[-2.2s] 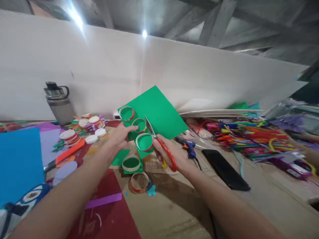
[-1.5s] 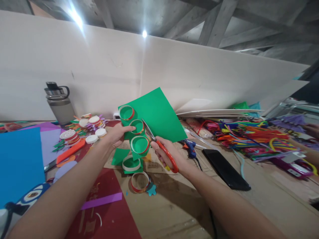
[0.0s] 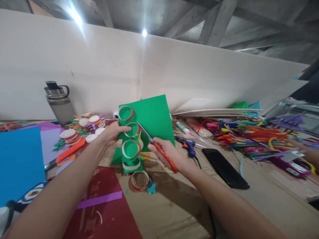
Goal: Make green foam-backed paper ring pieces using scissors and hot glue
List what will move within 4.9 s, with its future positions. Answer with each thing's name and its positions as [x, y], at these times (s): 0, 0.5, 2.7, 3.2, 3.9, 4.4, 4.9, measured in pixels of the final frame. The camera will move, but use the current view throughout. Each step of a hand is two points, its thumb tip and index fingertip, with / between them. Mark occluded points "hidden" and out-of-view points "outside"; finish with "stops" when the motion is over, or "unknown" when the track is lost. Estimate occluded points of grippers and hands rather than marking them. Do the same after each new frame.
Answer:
red and yellow scissors: [159, 149] [159, 149] hidden [166, 159] [169, 162] [161, 147] [161, 147]
large green foam sheet: [154, 118] [154, 123] [161, 113] [159, 117] [162, 120] [164, 123] [170, 126]
green foam strip with three paper rings: [132, 131] [132, 134] [145, 129] [142, 133] [147, 138] [145, 142] [143, 149]
left hand: [134, 129]/[135, 124] [134, 134]/[137, 124] [135, 119]/[134, 116] [135, 121]/[134, 119] [139, 124]/[138, 123] [140, 128]/[140, 124] [140, 131]/[140, 129]

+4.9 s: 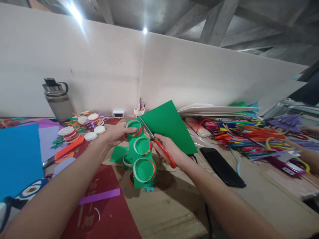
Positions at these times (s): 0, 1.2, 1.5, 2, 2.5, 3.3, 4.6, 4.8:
red and yellow scissors: [159, 145] [156, 150] [156, 150] [156, 152] [157, 154] [156, 159] [150, 157] [156, 162]
large green foam sheet: [168, 125] [157, 138] stops
green foam strip with three paper rings: [142, 147] [127, 153] [128, 155] [125, 155] [120, 128] hidden [125, 140] [127, 141]
left hand: [139, 129]/[139, 127] [131, 134]/[134, 131] [132, 135]/[134, 133] [130, 134]/[133, 132] [108, 121]/[107, 119] unknown
right hand: [150, 143]/[155, 146] [146, 146]/[154, 152] [147, 146]/[154, 152] [146, 144]/[153, 151] [146, 149]/[150, 152] [152, 153]/[154, 156] [146, 153]/[146, 151] [137, 162]/[136, 151]

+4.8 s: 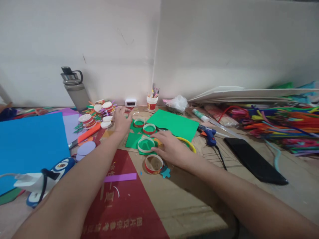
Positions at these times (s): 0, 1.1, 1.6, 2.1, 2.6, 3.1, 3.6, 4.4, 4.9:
large green foam sheet: [174, 124] [174, 124] [174, 124] [174, 124] [174, 124] [174, 124] [174, 124] [174, 124] [168, 119]
paper ring on green foam piece: [146, 144] [159, 122] [129, 116] [128, 116] stops
red and white paper ring: [154, 164] [154, 164] [154, 164] [154, 164] [153, 151] [154, 147] [157, 142] [151, 166] [151, 166]
small green foam scrap: [132, 141] [132, 141] [132, 141] [132, 141] [132, 141] [139, 149] [137, 148] [137, 139] [131, 142]
left hand: [130, 113]/[130, 112] [153, 111]/[155, 118] [128, 112]/[127, 110] [138, 114]/[137, 115] [139, 125]/[135, 127] [138, 138]/[136, 138] [137, 141]/[138, 138] [133, 139]/[130, 133] [137, 128]/[130, 127]
right hand: [152, 147]/[149, 137] [164, 130]/[164, 130] [162, 133]/[162, 130] [157, 145]/[154, 141] [156, 159]/[147, 145] [153, 155]/[150, 142] [155, 150]/[151, 135] [164, 134]/[164, 131] [173, 133]/[178, 128]

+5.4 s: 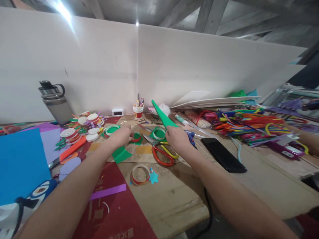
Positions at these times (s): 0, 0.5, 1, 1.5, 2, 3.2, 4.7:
large green foam sheet: [163, 116] [143, 120] [119, 94] [107, 91] [107, 95] [120, 102] [137, 160]
red and white paper ring: [141, 175] [141, 175] [141, 175] [141, 175] [141, 175] [141, 175] [170, 134]
paper ring on green foam piece: [159, 134] [159, 134] [159, 134] [156, 125] hidden hidden hidden
left hand: [132, 139]/[132, 140] [123, 106]/[135, 117] [104, 103]/[104, 98] [95, 103]/[93, 98] [98, 102]/[97, 100] [109, 106]/[106, 104] [123, 143]/[126, 140]
right hand: [168, 131]/[166, 133] [167, 127]/[161, 121] unknown

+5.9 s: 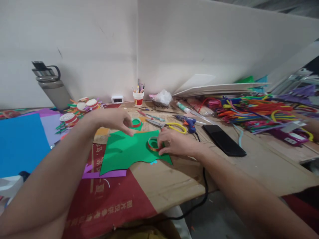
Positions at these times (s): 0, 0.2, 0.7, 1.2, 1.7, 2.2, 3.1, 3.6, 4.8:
large green foam sheet: [132, 150] [130, 153] [136, 154] [136, 154] [131, 154] [129, 153] [146, 172] stops
red and white paper ring: [155, 144] [156, 143] [155, 144] [154, 145] [153, 148] [155, 143] [163, 123] [154, 138] [152, 138]
left hand: [129, 136]/[130, 130] [149, 147]/[151, 135] [161, 150]/[155, 140] [159, 152]/[160, 137] [149, 139]/[149, 133] [150, 137]/[146, 132] [141, 138]/[128, 138] [149, 123]/[147, 128] [157, 144]/[155, 130]
right hand: [158, 155]/[160, 151] [161, 153]/[158, 146] [163, 134]/[163, 134] [166, 138]/[162, 137] [159, 152]/[155, 130] [158, 148]/[153, 136] [162, 127]/[162, 117] [152, 146]/[153, 132] [162, 129]/[161, 130]

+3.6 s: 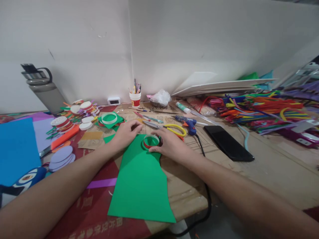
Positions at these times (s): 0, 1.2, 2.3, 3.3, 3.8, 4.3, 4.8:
red and white paper ring: [152, 142] [149, 141] [148, 141] [146, 139] stops
left hand: [144, 126]/[142, 131] [153, 149]/[152, 134] [153, 146]/[149, 136] [151, 147]/[146, 132] [150, 142]/[146, 133] stops
right hand: [148, 151]/[150, 136] [159, 132]/[157, 133] [171, 124]/[170, 126] [157, 135]/[153, 132] [159, 132]/[155, 129] stops

